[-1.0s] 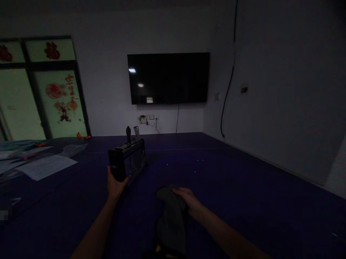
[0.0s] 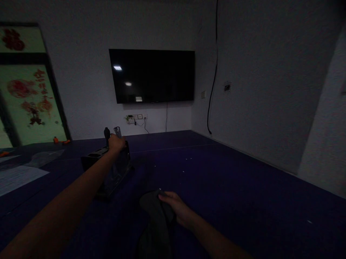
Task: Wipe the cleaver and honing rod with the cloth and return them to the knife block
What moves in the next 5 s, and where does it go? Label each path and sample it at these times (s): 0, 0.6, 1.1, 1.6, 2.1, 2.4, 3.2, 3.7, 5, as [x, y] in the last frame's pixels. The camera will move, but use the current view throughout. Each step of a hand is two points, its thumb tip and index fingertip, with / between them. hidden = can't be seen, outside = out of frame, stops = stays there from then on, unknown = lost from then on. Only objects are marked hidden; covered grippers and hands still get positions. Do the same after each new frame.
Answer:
steel cleaver with patterned handle: [119, 144] [120, 141] [121, 131] [113, 115] [149, 178] [150, 187] [164, 191] [162, 195] [142, 186]
grey and yellow cloth: [155, 224] [157, 216] [158, 215] [155, 226] [141, 247] [140, 249] [173, 243] [175, 245] hidden
left hand: [124, 137]/[120, 137] [123, 134]/[119, 133] [122, 120]/[119, 120] [99, 97]/[100, 99] [116, 176]/[111, 182] [121, 184]/[119, 188] [136, 198]/[150, 213] [145, 217]/[153, 224] [139, 209]/[136, 224]
right hand: [158, 196]/[156, 199] [158, 195]/[156, 199] [159, 195]/[156, 199] [159, 194]/[156, 200] [153, 218]/[151, 206] [155, 205]/[155, 202] [173, 190]/[176, 192] [172, 190]/[172, 190] unknown

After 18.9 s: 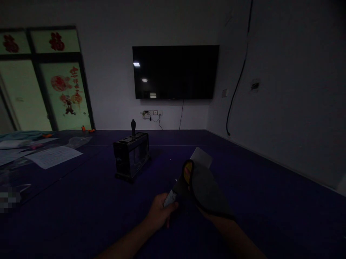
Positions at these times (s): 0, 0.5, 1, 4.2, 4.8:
steel cleaver with patterned handle: [187, 178] [190, 183] [188, 178] [189, 172] [192, 172]
grey and yellow cloth: hidden [221, 184] [222, 184] [195, 199] [195, 198]
left hand: [179, 203]/[172, 207] [181, 208]/[174, 212] [179, 203]/[173, 209] [172, 202]/[169, 200] [171, 202]/[170, 202]

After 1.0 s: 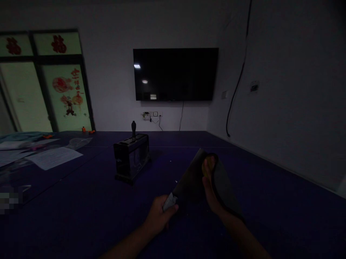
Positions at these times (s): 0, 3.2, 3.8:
steel cleaver with patterned handle: [188, 180] [189, 173] [192, 173]
grey and yellow cloth: [222, 186] [194, 200] [194, 199]
left hand: [179, 205]/[173, 211] [172, 204]/[169, 201] [171, 204]/[170, 204]
right hand: [202, 177]/[207, 160] [175, 191]/[170, 180] [176, 191]/[173, 180]

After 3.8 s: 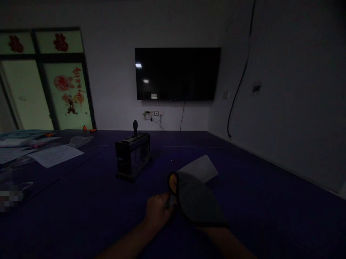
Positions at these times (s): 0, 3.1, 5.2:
steel cleaver with patterned handle: [193, 173] [186, 181] [187, 180]

